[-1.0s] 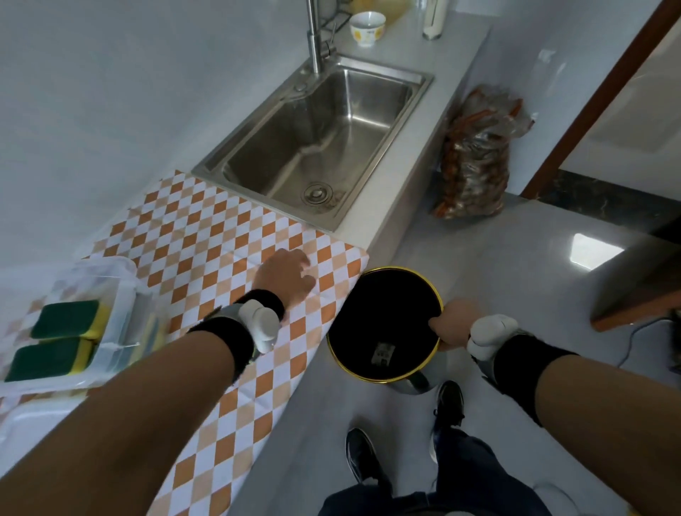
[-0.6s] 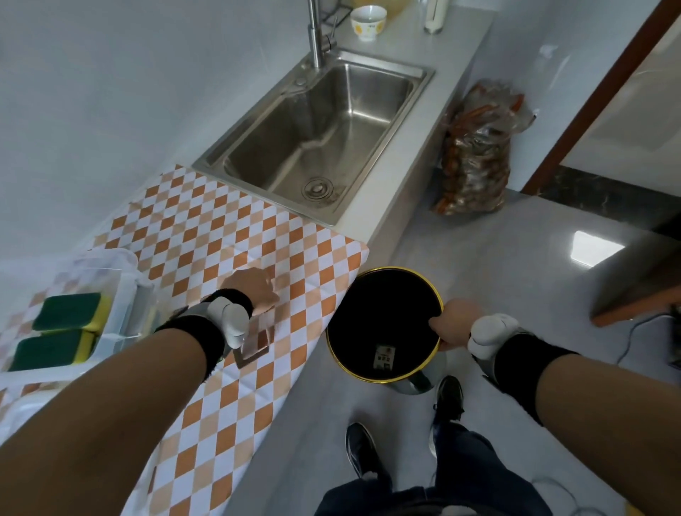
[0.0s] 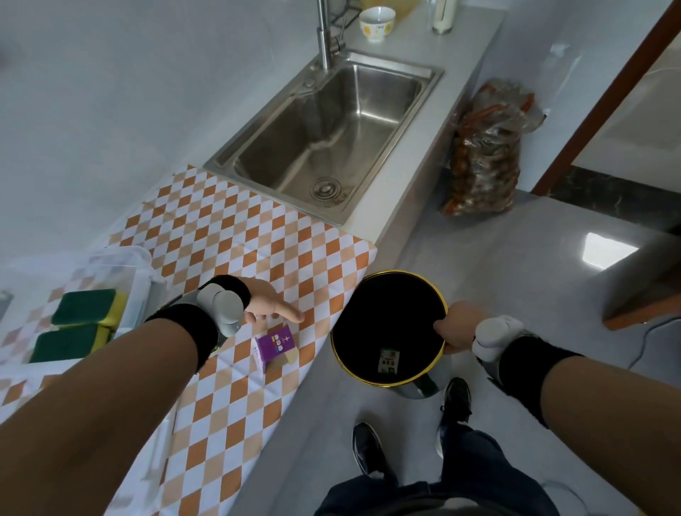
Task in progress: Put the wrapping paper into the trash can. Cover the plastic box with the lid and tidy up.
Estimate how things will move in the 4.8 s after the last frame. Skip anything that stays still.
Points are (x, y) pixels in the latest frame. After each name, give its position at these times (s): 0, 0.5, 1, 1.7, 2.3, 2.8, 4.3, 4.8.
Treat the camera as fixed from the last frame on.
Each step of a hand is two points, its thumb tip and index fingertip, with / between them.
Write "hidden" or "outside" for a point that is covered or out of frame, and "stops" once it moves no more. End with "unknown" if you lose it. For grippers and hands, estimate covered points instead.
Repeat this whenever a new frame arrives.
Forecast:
black trash can with yellow rim: (389, 329) (386, 334) (426, 328) (433, 327) (408, 323) (405, 319) hidden hidden
purple wrapping paper: (275, 344) (302, 321) (357, 319) (403, 317) (403, 317) (403, 317) hidden hidden
left hand: (303, 321)/(276, 314) (325, 305)/(309, 308) (422, 305)/(406, 304) (400, 343)/(387, 332) (384, 353)/(375, 346) (394, 343)/(383, 337) (59, 285)/(31, 274) (7, 350)/outside
right hand: (441, 325)/(447, 336) (438, 329)/(442, 339) (479, 340)/(482, 347) (464, 347)/(464, 351) (431, 339)/(430, 341) (429, 339)/(432, 341) (101, 238)/(101, 227) (89, 252)/(80, 243)

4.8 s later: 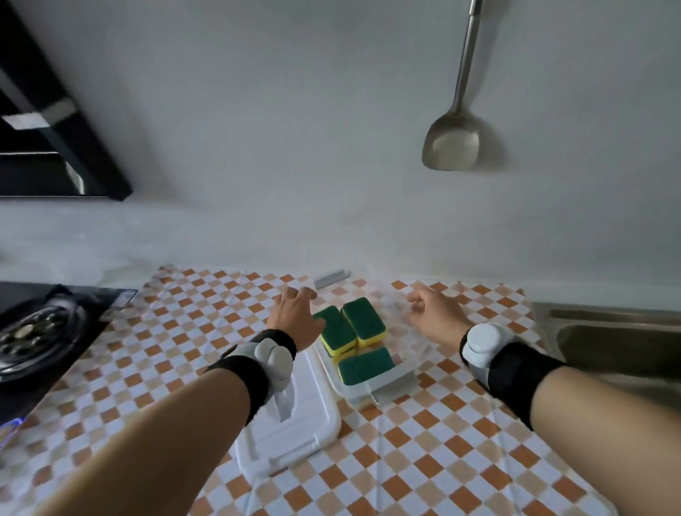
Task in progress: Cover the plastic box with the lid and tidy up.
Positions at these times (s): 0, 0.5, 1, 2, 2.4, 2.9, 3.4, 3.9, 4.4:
clear plastic box of sponges: (367, 340) (396, 335) (401, 331) (397, 350) (397, 350) (397, 350) (397, 350) (397, 350) (398, 363)
white plastic lid with gray handle: (285, 413) (285, 413) (285, 413) (267, 376) (277, 290) (392, 299) (409, 313) (408, 318) (403, 315)
left hand: (321, 319)/(312, 296) (334, 293)/(321, 275) (317, 311)/(306, 303) (277, 362)/(264, 346) (279, 280)/(276, 269) (385, 287)/(401, 279) (405, 301)/(421, 297) (408, 311)/(419, 301) (348, 298)/(322, 285)
right hand: (406, 313)/(407, 299) (428, 290)/(413, 284) (425, 286)/(407, 271) (366, 330)/(364, 315) (382, 300)/(383, 287) (474, 296)/(480, 271) (470, 312)/(472, 293) (465, 314)/(470, 298) (459, 304)/(474, 298)

